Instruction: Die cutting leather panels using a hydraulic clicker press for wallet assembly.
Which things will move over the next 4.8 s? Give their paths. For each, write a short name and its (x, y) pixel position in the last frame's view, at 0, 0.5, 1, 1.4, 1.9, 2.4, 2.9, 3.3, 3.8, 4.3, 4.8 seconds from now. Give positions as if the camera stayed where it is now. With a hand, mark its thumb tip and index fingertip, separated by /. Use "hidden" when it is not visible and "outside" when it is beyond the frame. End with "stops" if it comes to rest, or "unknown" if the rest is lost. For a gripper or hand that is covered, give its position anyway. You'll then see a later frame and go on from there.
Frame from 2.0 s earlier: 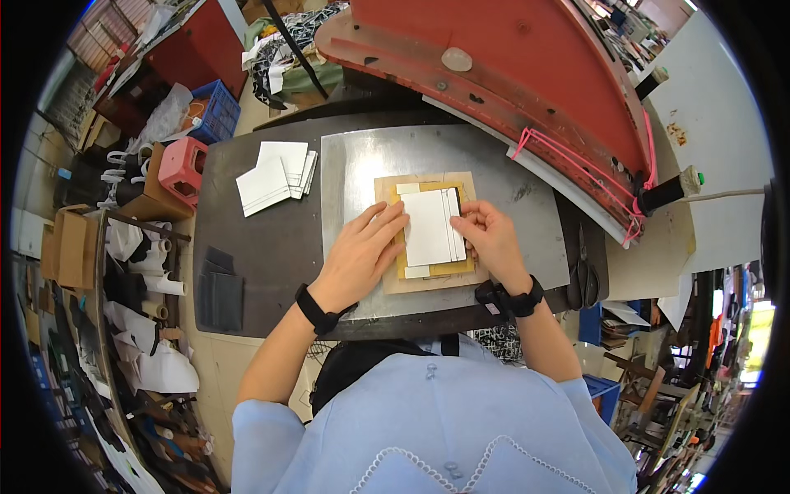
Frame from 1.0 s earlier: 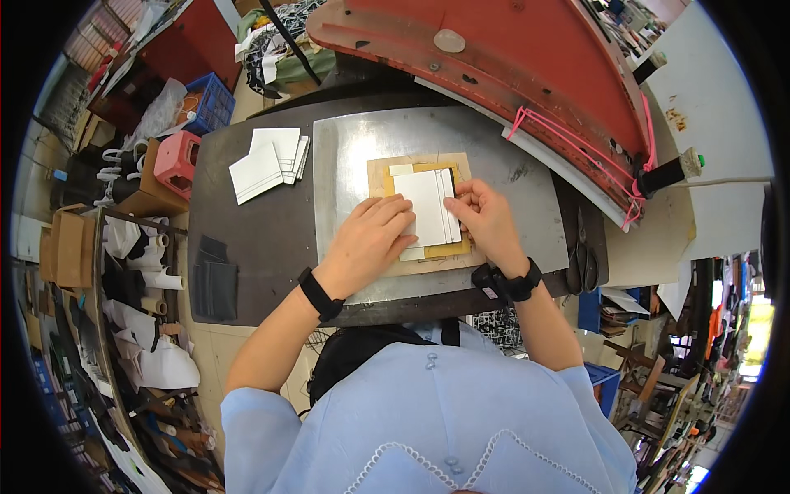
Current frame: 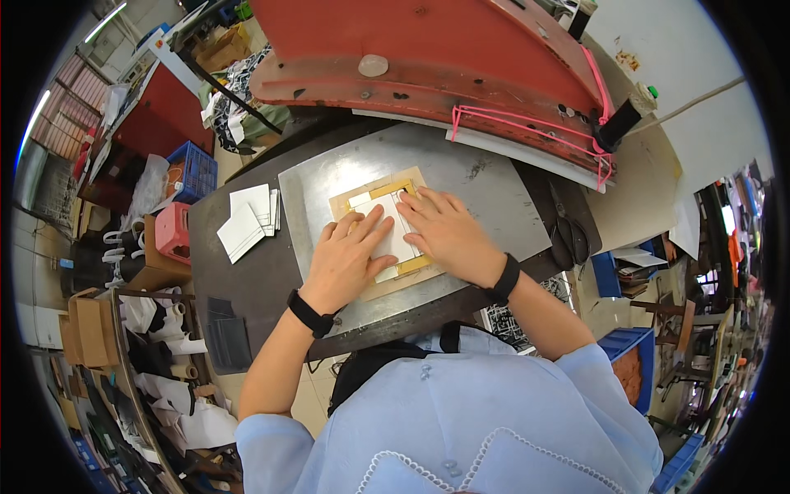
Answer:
red swing arm of the clicker press: (438, 52) (438, 52) (440, 49) (446, 76) (422, 140) (381, 147) (381, 161) (414, 133) (444, 84) (437, 57) (437, 57)
black leather wallet panel with white backing: (393, 228) (393, 229) (393, 232) (393, 232) hidden hidden hidden hidden (389, 230) (385, 212) (408, 243)
left hand: (391, 261)/(389, 222) (388, 260)/(387, 221) (394, 289)/(383, 242) (473, 332)/(480, 292) (462, 403)/(423, 301) (228, 390)/(233, 323) (223, 397)/(258, 331) (392, 464)/(343, 291) (402, 270)/(397, 241) (390, 241)/(383, 225) (347, 233)/(359, 234)
right hand: (412, 236)/(406, 211) (469, 225)/(467, 191) (601, 115)/(613, 107) (580, 220)/(604, 171) (664, 121)/(649, 91) (640, 173)/(610, 157) (634, 177)/(600, 162) (667, 127)/(637, 101) (664, 195)/(613, 154) (451, 222)/(443, 188) (438, 213)/(426, 204)

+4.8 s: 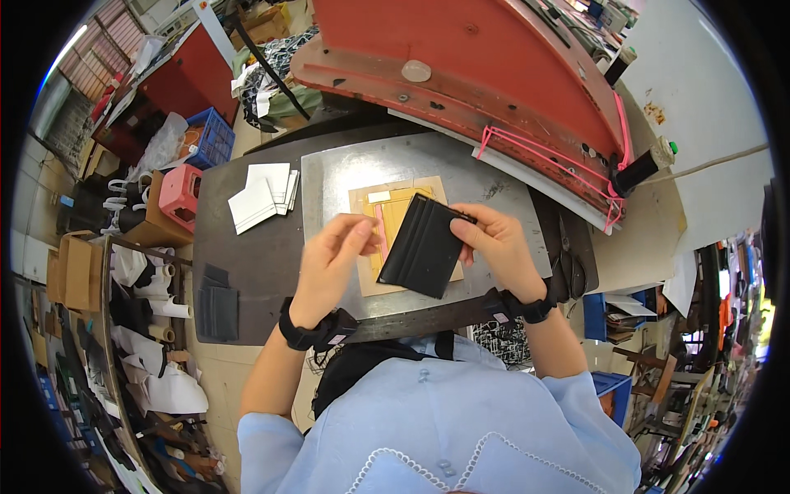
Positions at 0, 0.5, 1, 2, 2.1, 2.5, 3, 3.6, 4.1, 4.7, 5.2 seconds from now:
black leather wallet panel with white backing: (423, 246) (363, 211) (222, 305) (231, 309) stops
black leather wallet panel with white backing: (252, 206) (252, 206) (252, 206) (394, 265) (397, 264) (408, 229) stops
thin black leather trim strip: (444, 206) (458, 271) (565, 320) hidden hidden hidden hidden hidden hidden hidden hidden
left hand: (365, 224)/(376, 228) (325, 203)/(333, 196) (209, 274)/(199, 262) (378, 268)/(379, 256) (379, 268)/(380, 255) (364, 255)/(363, 234) (382, 255)/(381, 220) (386, 257)/(389, 225) (392, 262)/(396, 233) (398, 259)/(401, 223) (397, 261)/(402, 221)
right hand: (455, 223)/(444, 212) (475, 284)/(461, 279) (574, 327)/(579, 308) (423, 269)/(416, 267) (426, 266)/(420, 266) (429, 231)/(432, 210) (425, 232)/(429, 208) (426, 232)/(431, 206) (422, 236)/(429, 209) (416, 244)/(417, 210) (424, 259)/(418, 234)

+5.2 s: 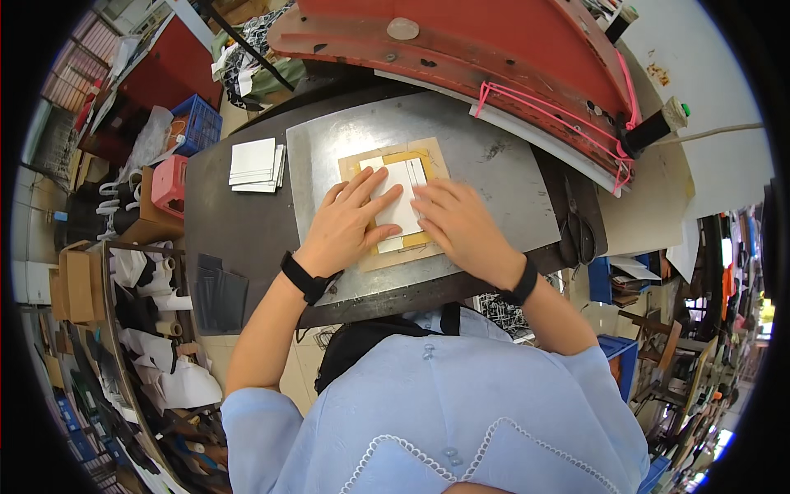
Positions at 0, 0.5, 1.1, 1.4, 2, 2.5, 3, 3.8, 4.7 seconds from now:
red swing arm of the clicker press: (475, 47) (475, 47) (475, 26) (480, 26) (459, 92) (420, 120) (413, 137) (467, 86) (474, 27)
black leather wallet panel with white backing: (400, 199) (401, 198) (384, 219) (384, 219) (384, 219) (384, 219) (384, 219) (384, 219) (401, 181)
left hand: (396, 232)/(399, 189) (393, 229)/(399, 189) (364, 196)/(359, 153) (346, 261)/(341, 233) (550, 369)/(563, 241) (273, 365)/(281, 270) (281, 358)/(269, 276) (482, 309)/(484, 241) (391, 200)/(396, 178)
right hand: (425, 229)/(417, 201) (426, 243)/(418, 217) (659, 115)/(665, 108) (646, 111)/(656, 104) (695, 183)/(689, 149) (687, 154)/(661, 119) (666, 177)/(639, 167) (686, 199)/(654, 148) (426, 194)/(416, 162)

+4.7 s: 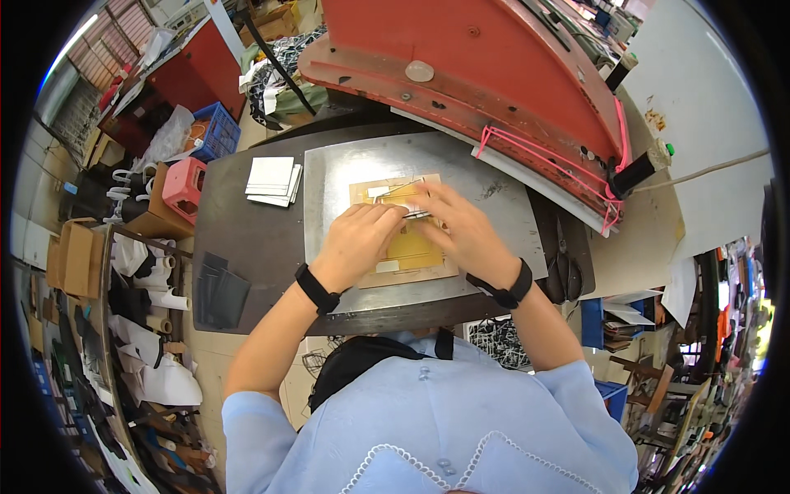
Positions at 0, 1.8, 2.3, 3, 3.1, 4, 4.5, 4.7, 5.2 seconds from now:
black leather wallet panel with white backing: (404, 207) (411, 278) (376, 287) (230, 299) stops
black leather wallet panel with white backing: (269, 175) (269, 175) (269, 175) (269, 175) (273, 175) (389, 263) (409, 226) stops
left hand: (393, 226)/(400, 206) (386, 277)/(389, 253) (335, 290)/(333, 278) (262, 217)/(250, 199) (268, 193)/(252, 174) (358, 275)/(349, 271) (358, 251)/(354, 234) (372, 252)/(371, 229) (376, 248)/(377, 224)
right hand: (425, 223)/(419, 193) (446, 274)/(440, 265) (403, 276)/(401, 266) (431, 264)/(424, 256) (436, 268)/(429, 260) (423, 277)/(412, 274) (428, 223)/(431, 206) stops

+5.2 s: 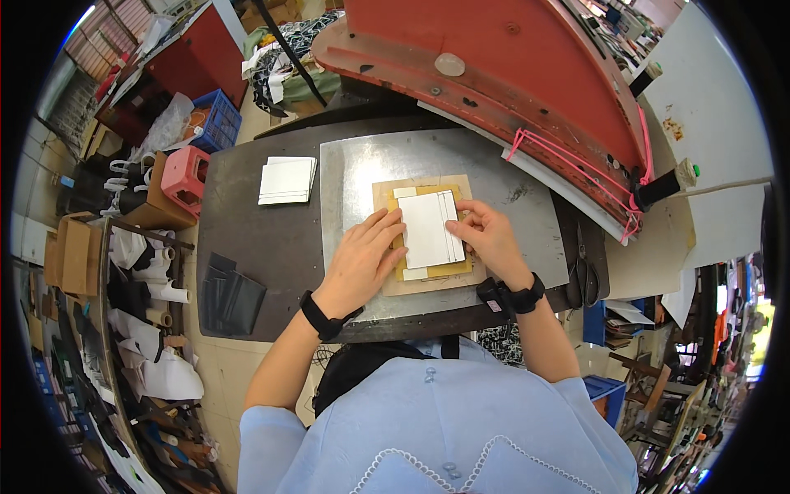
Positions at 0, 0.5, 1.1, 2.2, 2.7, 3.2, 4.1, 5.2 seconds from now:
red swing arm of the clicker press: (509, 77) (509, 77) (509, 77) (509, 77) (509, 77) (509, 77) (534, 81) (438, 147)
left hand: (401, 252)/(401, 226) (400, 243)/(405, 223) (406, 254)/(410, 225) (413, 251)/(424, 225) (412, 255)/(430, 222) (391, 251)/(408, 222) (512, 308)/(535, 261) (218, 344)/(234, 250)
right hand: (451, 225)/(451, 212) (450, 225)/(452, 211) (449, 225)/(452, 210) (446, 227)/(448, 199) (447, 252)/(444, 226) (572, 213)/(610, 194) (625, 229)/(661, 200) (655, 221)/(633, 214)

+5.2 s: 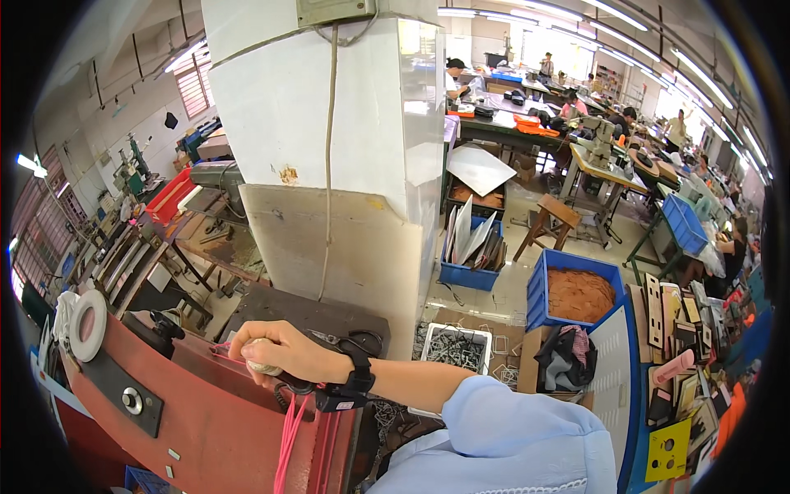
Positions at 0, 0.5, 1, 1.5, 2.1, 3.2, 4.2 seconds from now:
red swing arm of the clicker press: (197, 426) (206, 423) (207, 398) (184, 359) (174, 337) stops
black leather wallet panel with white backing: (252, 452) (252, 452) (252, 452) (252, 452) (237, 444) (256, 459) (274, 488)
right hand: (246, 350)/(242, 361) (256, 351)/(255, 363) (261, 271)/(254, 271) (277, 351)/(253, 350) (253, 411)/(230, 392) (280, 380)/(274, 379) (268, 462)/(265, 460)

